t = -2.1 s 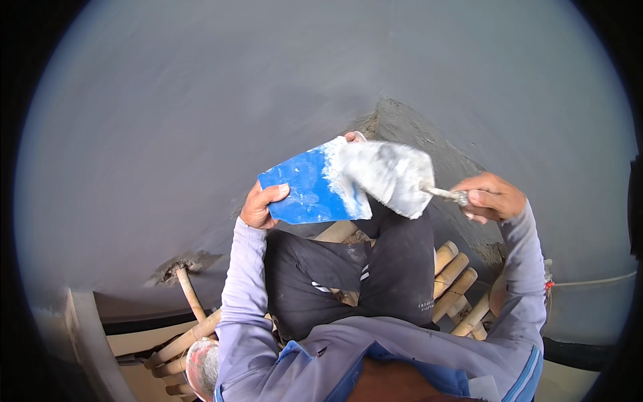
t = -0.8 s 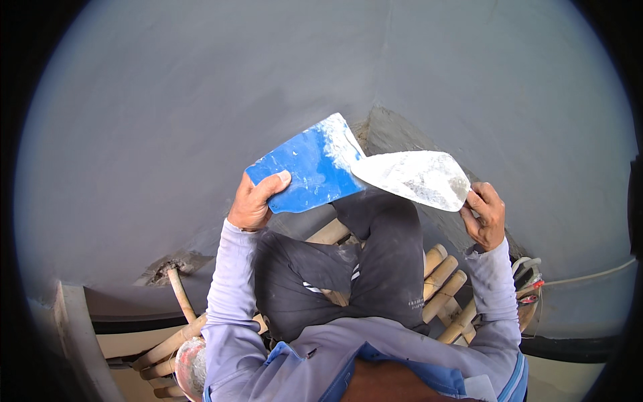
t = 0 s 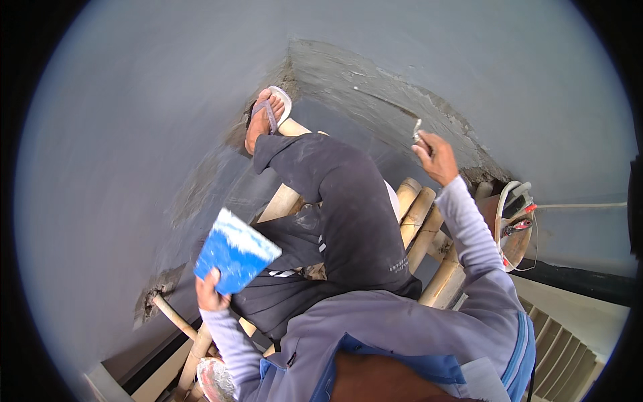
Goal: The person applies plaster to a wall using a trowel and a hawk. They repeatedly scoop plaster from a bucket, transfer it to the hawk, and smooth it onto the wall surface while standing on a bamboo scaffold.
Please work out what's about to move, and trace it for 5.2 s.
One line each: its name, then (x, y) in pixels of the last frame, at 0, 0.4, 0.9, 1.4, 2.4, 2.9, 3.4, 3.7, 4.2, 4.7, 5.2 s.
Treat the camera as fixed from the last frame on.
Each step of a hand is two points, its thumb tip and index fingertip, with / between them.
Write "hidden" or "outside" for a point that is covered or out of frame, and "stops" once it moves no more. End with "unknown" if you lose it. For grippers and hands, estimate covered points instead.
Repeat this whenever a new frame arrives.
blue plastic plaster scraper: (235, 252) (231, 281) (228, 286) (226, 280) (224, 287) (230, 293) (228, 296) (225, 292) (220, 288) (219, 287) (233, 275)
pointed metal trowel: (393, 105) (373, 97) (395, 111) (375, 92) (358, 122) (350, 103) (350, 116) (366, 101) (375, 124) (407, 97) (348, 77)
left hand: (211, 272)/(211, 252) (215, 294)/(224, 277) (214, 296)/(223, 280) (214, 291)/(223, 275) (211, 297)/(219, 282) (217, 298)/(227, 290) (213, 299)/(225, 297) (214, 299)/(227, 299) (214, 292)/(227, 296) (212, 294)/(223, 300) (221, 299)/(226, 282)
right hand: (417, 147)/(419, 133) (393, 133)/(396, 124) (411, 152)/(416, 143) (393, 129)/(398, 120) (374, 151)/(379, 144) (364, 133)/(369, 127) (366, 146)/(372, 145) (382, 136)/(387, 130) (396, 157)/(400, 153) (417, 143)/(422, 135) (373, 121)/(376, 108)

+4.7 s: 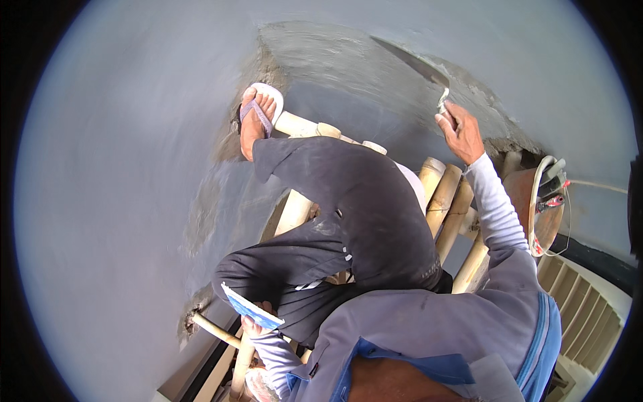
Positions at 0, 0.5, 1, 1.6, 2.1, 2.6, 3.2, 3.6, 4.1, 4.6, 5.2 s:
blue plastic plaster scraper: (249, 309) (261, 291) outside outside outside outside (229, 392) (250, 291) stops
pointed metal trowel: (417, 64) (340, 55) (195, 357) (260, 378) (268, 373) (276, 382) (196, 320) (368, 61) (359, 87) (364, 81) (357, 82)
left hand: (244, 318)/(256, 319) (254, 318)/(256, 298) outside outside outside outside outside/(239, 392) (249, 326)/(250, 308) (253, 326)/(246, 312) (247, 324)/(241, 308) (249, 321)/(243, 303)
right hand: (437, 119)/(441, 107) (381, 104)/(382, 86) (197, 339)/(182, 341) (242, 364)/(240, 363) (252, 361)/(249, 362) (261, 364)/(259, 365) (252, 309)/(228, 292) (406, 113)/(414, 106) (384, 117)/(395, 116) (396, 109)/(405, 113) (380, 114)/(387, 111)

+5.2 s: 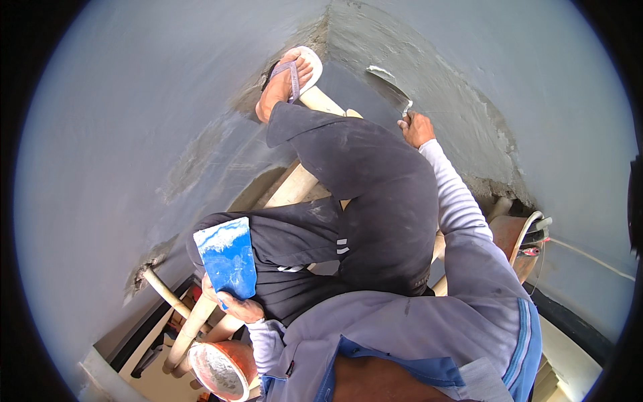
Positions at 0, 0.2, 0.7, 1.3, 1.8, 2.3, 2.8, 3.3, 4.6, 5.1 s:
pointed metal trowel: (390, 86) (389, 82) (401, 73) (397, 94) (403, 67) (398, 95) (416, 80) (402, 82) (387, 76) (385, 91)
right hand: (400, 123)/(407, 122) (402, 117)/(409, 117) (417, 110)/(425, 117) (412, 133)/(418, 131) (414, 110)/(422, 102) (410, 133)/(415, 130) (431, 123)/(436, 117) (414, 129)/(420, 121) (392, 114)/(394, 111) (394, 123)/(398, 124)

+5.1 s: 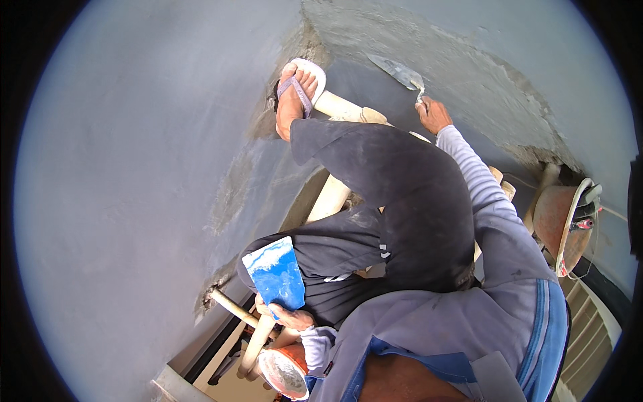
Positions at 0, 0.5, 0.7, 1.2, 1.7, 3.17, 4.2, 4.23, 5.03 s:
blue plastic plaster scraper: (275, 273) (276, 271) (277, 273) (276, 273) (277, 273) (433, 321) (487, 330) (482, 321) (262, 249)
pointed metal trowel: (401, 73) (390, 78) (378, 68) (384, 45) (371, 74) (366, 43) (397, 33) (398, 34) (419, 63)
left hand: (269, 307)/(264, 292) (269, 305)/(265, 290) (270, 305)/(265, 290) (271, 305)/(266, 290) (270, 305)/(266, 289) (407, 345)/(382, 325) (462, 347)/(451, 315) (452, 336)/(440, 311) (246, 281)/(242, 277)
right hand: (419, 105)/(424, 104) (410, 112)/(416, 107) (399, 101)/(404, 98) (407, 88)/(412, 80) (390, 107)/(391, 99) (390, 78)/(394, 73) (428, 76)/(433, 74) (430, 77)/(435, 76) (449, 93)/(455, 92)

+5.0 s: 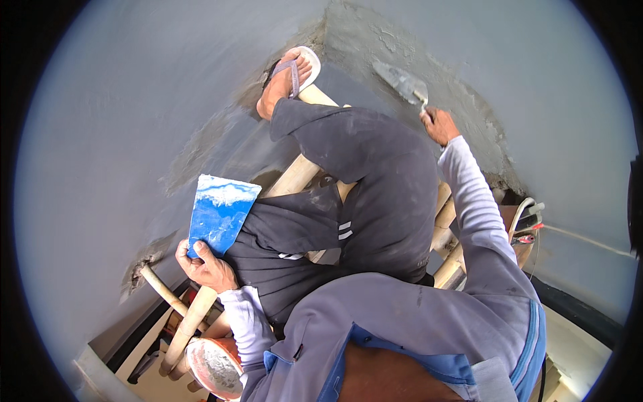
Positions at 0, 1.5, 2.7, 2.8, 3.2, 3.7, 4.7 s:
blue plastic plaster scraper: (220, 212) (259, 181) (228, 175) (212, 171) (248, 190) (216, 194) (221, 222)
pointed metal trowel: (404, 83) (432, 84) (464, 67) (428, 116) (396, 125) (449, 63) (395, 87)
left hand: (196, 243)/(190, 240) (221, 204)/(225, 190) (172, 191)/(180, 170) (162, 191)/(168, 170) (181, 198)/(189, 173) (180, 218)/(181, 214) (194, 241)/(198, 247)
right hand: (422, 112)/(427, 114) (468, 129)/(459, 138) (521, 180)/(520, 145) (497, 174)/(504, 145) (464, 156)/(472, 142) (465, 130)/(474, 114) (412, 127)/(416, 126)

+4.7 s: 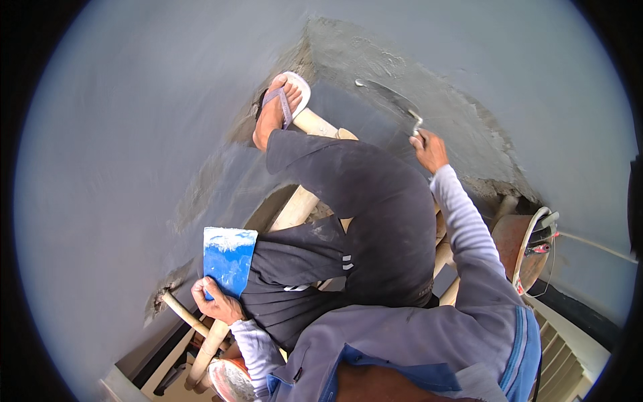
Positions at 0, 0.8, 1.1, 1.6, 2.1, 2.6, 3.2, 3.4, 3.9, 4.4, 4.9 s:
blue plastic plaster scraper: (228, 259) (228, 260) (226, 259) (225, 260) (226, 257) (225, 257) (225, 256) (226, 256) (228, 256) (229, 255) (204, 263)
pointed metal trowel: (392, 98) (402, 93) (388, 112) (424, 120) (407, 87) (403, 91) (424, 84) (422, 106) (414, 93) (399, 80) (403, 172)
left hand: (205, 279)/(209, 284) (206, 279)/(210, 282) (205, 277)/(209, 281) (205, 279)/(209, 282) (205, 276)/(209, 280) (206, 275)/(210, 280) (206, 276)/(210, 280) (206, 275)/(210, 279) (208, 274)/(211, 278) (209, 275)/(212, 279) (184, 283)/(190, 256)
right hand: (414, 140)/(419, 138) (418, 142)/(422, 131) (405, 150)/(408, 142) (434, 163)/(437, 153) (428, 133)/(433, 123) (420, 139)/(423, 128) (449, 126)/(449, 125) (445, 142)/(445, 142) (437, 128)/(440, 132) (422, 117)/(426, 122) (464, 241)/(444, 238)

